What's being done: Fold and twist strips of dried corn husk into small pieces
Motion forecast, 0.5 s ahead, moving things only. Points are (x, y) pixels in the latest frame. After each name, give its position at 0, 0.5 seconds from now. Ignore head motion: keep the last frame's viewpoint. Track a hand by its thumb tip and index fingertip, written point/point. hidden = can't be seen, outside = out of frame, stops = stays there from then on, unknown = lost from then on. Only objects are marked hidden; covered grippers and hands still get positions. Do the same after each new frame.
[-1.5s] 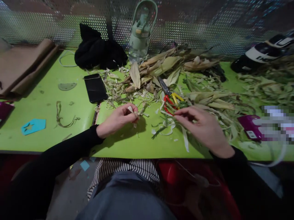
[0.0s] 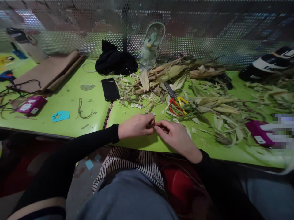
small folded corn husk piece: (153, 125) (160, 124)
left hand: (151, 128)/(151, 126) (157, 122)/(157, 114)
right hand: (155, 126)/(154, 129) (158, 122)/(159, 125)

